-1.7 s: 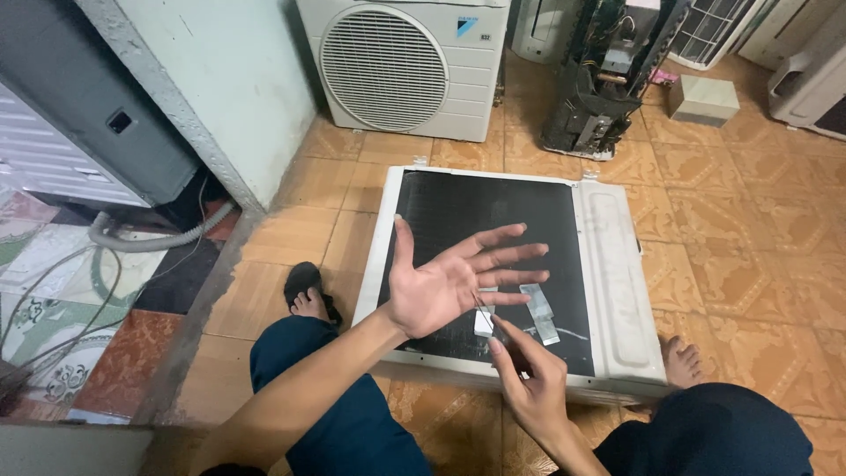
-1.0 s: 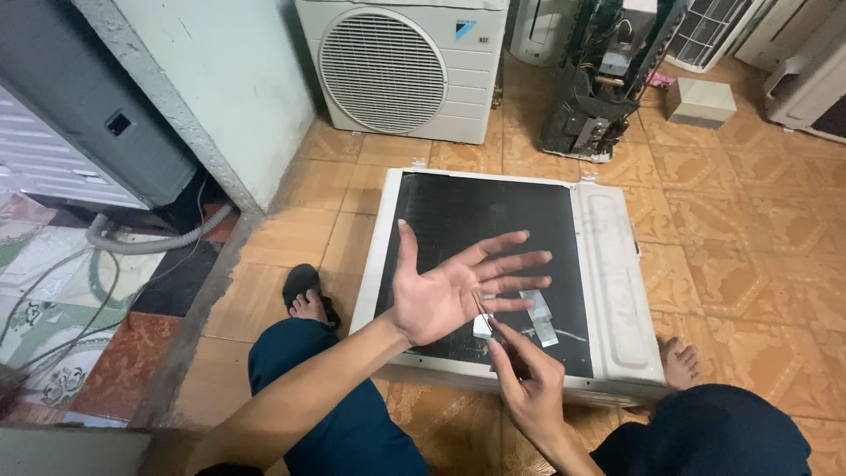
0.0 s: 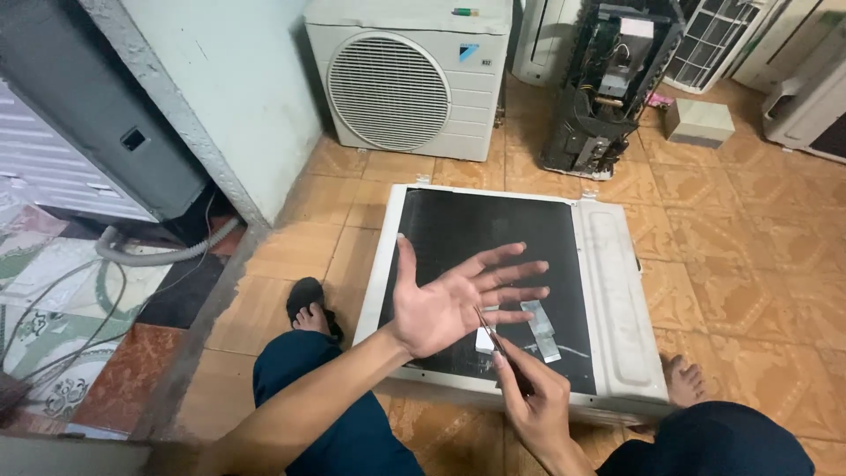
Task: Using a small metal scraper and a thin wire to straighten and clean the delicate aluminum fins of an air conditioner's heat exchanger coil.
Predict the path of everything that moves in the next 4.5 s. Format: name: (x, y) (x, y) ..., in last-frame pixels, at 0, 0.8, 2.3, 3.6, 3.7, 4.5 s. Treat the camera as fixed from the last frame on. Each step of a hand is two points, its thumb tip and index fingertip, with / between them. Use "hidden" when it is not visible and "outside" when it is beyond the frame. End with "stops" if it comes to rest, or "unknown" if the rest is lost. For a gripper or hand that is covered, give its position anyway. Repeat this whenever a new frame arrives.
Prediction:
thin metal tweezers: (505, 353) (502, 353) (511, 351) (512, 350) (511, 351) (498, 369)
left hand: (396, 235)/(523, 249) (397, 236)/(525, 249) (410, 237)/(527, 253) (419, 237)/(527, 258) (431, 239)/(530, 265) (466, 255)/(533, 275)
right hand: (497, 363)/(497, 339) (493, 367)/(488, 343) (506, 360)/(506, 340) (515, 353)/(514, 339) (512, 355)/(514, 339) (504, 360)/(488, 359)

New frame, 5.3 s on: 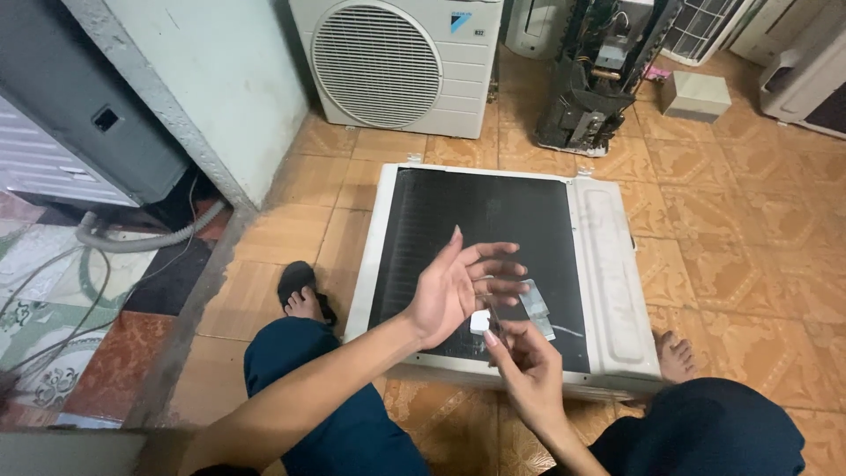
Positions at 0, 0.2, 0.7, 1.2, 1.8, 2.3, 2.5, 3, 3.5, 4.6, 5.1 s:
thin metal tweezers: (504, 338) (501, 339) (503, 338) (503, 340) (499, 337) (497, 344) (494, 347) (508, 354) (535, 344) (506, 285) (644, 283)
left hand: (453, 230)/(517, 250) (445, 228)/(516, 247) (432, 228)/(522, 248) (437, 233)/(532, 256) (431, 234)/(529, 256) (439, 239)/(534, 260) (450, 243)/(538, 266) (469, 250)/(543, 272) (514, 304)/(520, 276) (482, 256)/(482, 235) (476, 327)/(478, 284)
right hand: (490, 340)/(488, 334) (491, 339)/(484, 328) (488, 342)/(492, 320) (489, 343)/(490, 328) (490, 348)/(490, 333) (493, 345)/(493, 337) (496, 347)/(487, 346) (506, 342)/(490, 353) (512, 336)/(503, 327) (519, 322)/(497, 331) (637, 313)/(637, 320)

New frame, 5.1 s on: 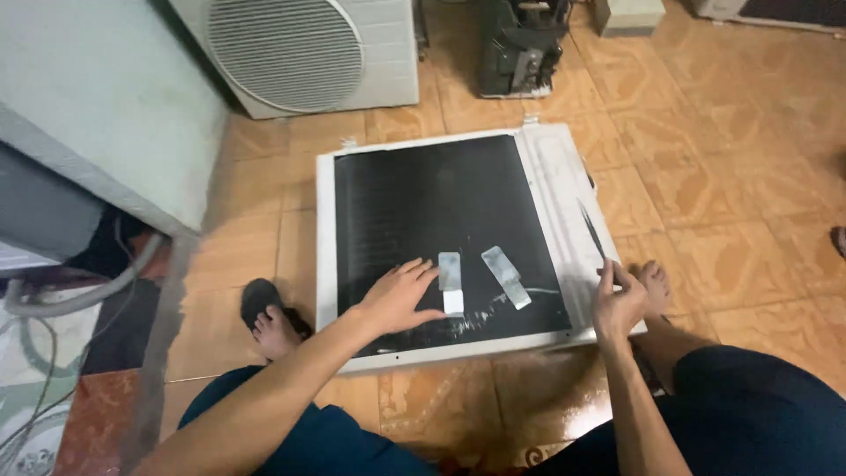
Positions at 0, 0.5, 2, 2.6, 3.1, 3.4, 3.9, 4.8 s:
thin metal tweezers: (595, 238) (573, 245) stops
bent metal scraper with white end: (451, 283) (451, 283) (432, 293) (434, 293) (435, 303) (435, 298) (433, 303) (433, 309)
bent gray metal scraper: (506, 278) (506, 278) (507, 271) (508, 270) (509, 269) (510, 268) (546, 251) (532, 263)
left hand: (441, 316)/(436, 270) (448, 318)/(450, 276) (416, 288)/(418, 267) (429, 302)/(422, 271) (432, 318)/(430, 292) (435, 316)/(430, 291) (431, 322)/(427, 296) (429, 327)/(428, 300)
right hand: (601, 262)/(602, 268) (550, 289)/(561, 282) (505, 293)/(524, 286) (505, 294)/(524, 290) (507, 294)/(526, 296) (518, 283)/(528, 286) (558, 251)/(559, 257) (530, 258)/(548, 271)

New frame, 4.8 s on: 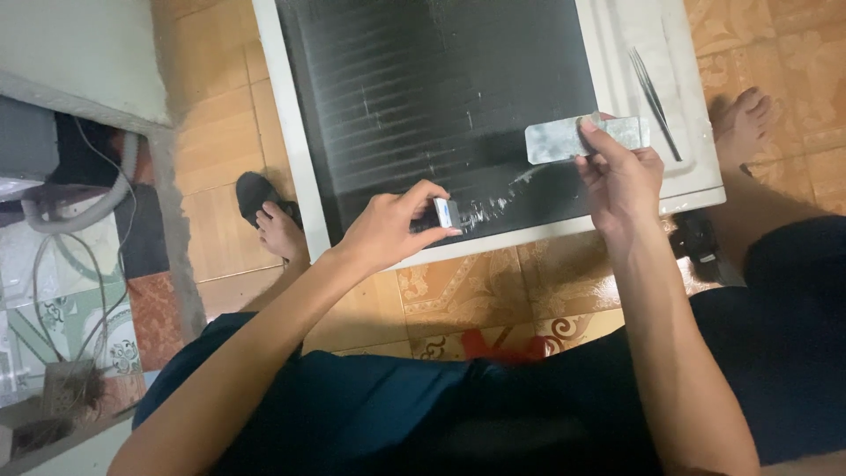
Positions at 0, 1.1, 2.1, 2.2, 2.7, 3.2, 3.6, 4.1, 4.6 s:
bent gray metal scraper: (586, 138) (493, 191) (491, 190) (495, 188) (486, 192) (491, 192) (484, 197) (498, 200) (503, 197)
right hand: (583, 120)/(608, 136) (486, 180)/(495, 173) (469, 189)/(488, 207) (472, 190)/(482, 197) (467, 189)/(484, 213) (468, 188)/(491, 218) (462, 192)/(483, 217) (472, 200)/(474, 199) (484, 198)/(486, 196)

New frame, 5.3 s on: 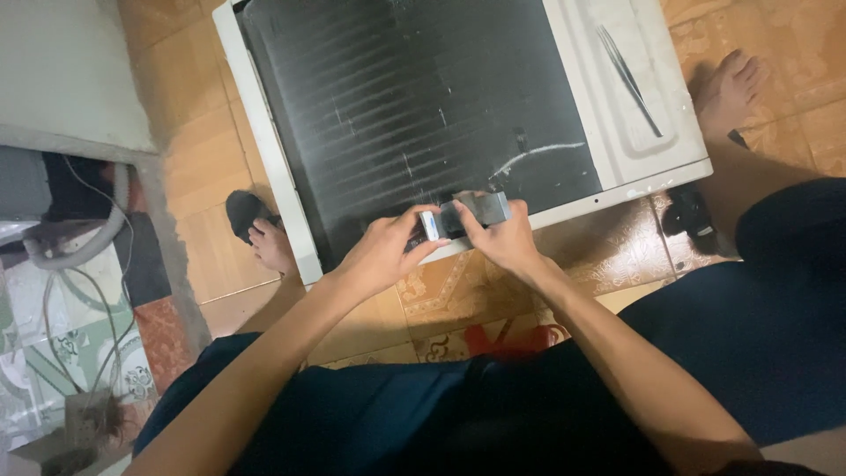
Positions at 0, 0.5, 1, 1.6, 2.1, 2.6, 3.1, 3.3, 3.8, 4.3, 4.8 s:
bent metal scraper with white end: (432, 225) (432, 227) (430, 227) (433, 218) (481, 227) (429, 232) (423, 217) (425, 217) (428, 212) (432, 218) (430, 223)
bent gray metal scraper: (477, 210) (476, 213) (475, 212) (495, 195) (544, 214) (504, 202) (511, 187) (510, 187) (503, 186) (500, 194) (490, 194)
left hand: (437, 244)/(436, 211) (436, 246)/(437, 211) (436, 245)/(435, 212) (435, 241)/(432, 207) (481, 252)/(478, 221) (433, 255)/(428, 220) (430, 239)/(426, 203) (430, 238)/(428, 203) (434, 236)/(431, 201) (439, 235)/(433, 206) (439, 242)/(436, 208)
right hand: (459, 209)/(463, 211) (455, 208)/(455, 209) (456, 212)/(456, 209) (475, 195)/(482, 183) (522, 205)/(530, 202) (471, 199)/(487, 184) (489, 188)/(500, 166) (486, 189)/(497, 166) (480, 194)/(488, 171) (475, 194)/(483, 173) (468, 206)/(465, 182)

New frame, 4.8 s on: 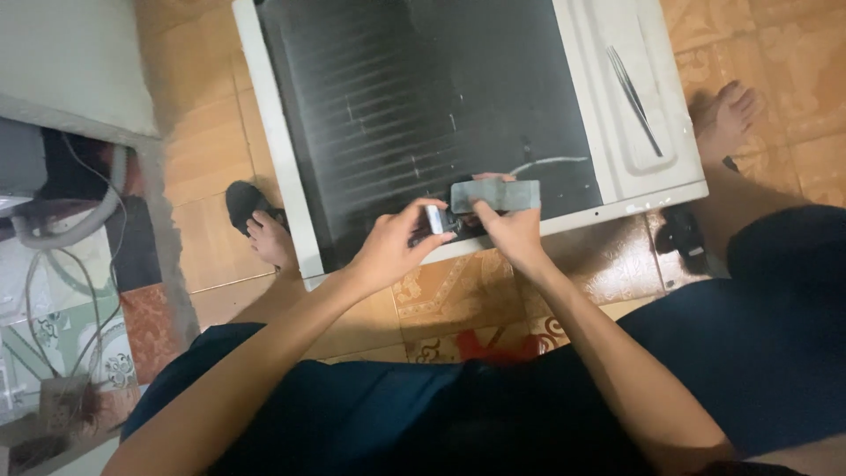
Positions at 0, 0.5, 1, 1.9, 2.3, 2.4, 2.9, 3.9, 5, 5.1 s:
bent gray metal scraper: (496, 197) (481, 201) (462, 196) (468, 208) (478, 205) (480, 204) (486, 203) (479, 220) (512, 192) (510, 192)
right hand: (473, 207)/(472, 183) (467, 210)/(466, 193) (455, 201)/(471, 215) (456, 211)/(473, 226) (461, 214)/(459, 225) (461, 214)/(456, 221) (470, 208)/(466, 213) (464, 229)/(476, 241) (487, 196)/(482, 196) (485, 196)/(477, 197)

